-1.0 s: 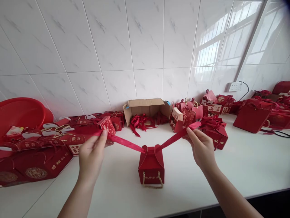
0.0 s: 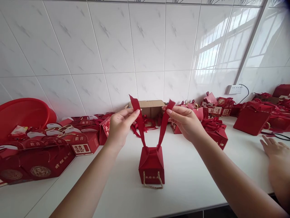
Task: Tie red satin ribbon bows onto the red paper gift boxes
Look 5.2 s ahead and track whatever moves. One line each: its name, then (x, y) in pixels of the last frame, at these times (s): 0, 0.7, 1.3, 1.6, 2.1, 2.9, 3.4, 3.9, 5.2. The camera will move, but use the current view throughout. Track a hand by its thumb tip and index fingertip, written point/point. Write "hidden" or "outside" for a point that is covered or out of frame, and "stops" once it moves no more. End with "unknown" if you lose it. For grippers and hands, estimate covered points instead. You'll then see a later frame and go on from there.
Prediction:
red satin ribbon: (152, 149) (154, 150) (154, 151) (154, 151) (154, 152) (152, 134) (154, 144) (154, 157) (153, 156)
left hand: (140, 111)/(141, 111) (141, 108)/(143, 113) (140, 108)/(142, 111) (143, 108)/(144, 109) (147, 107)/(149, 115) (150, 121)/(150, 131) (120, 145)/(118, 137) (131, 159)/(130, 159) (143, 159)/(132, 162)
right hand: (168, 111)/(166, 108) (170, 105)/(167, 109) (173, 103)/(170, 108) (171, 104)/(169, 111) (165, 106)/(164, 110) (161, 126)/(151, 130) (189, 142)/(186, 144) (175, 149)/(174, 152) (165, 155)/(169, 162)

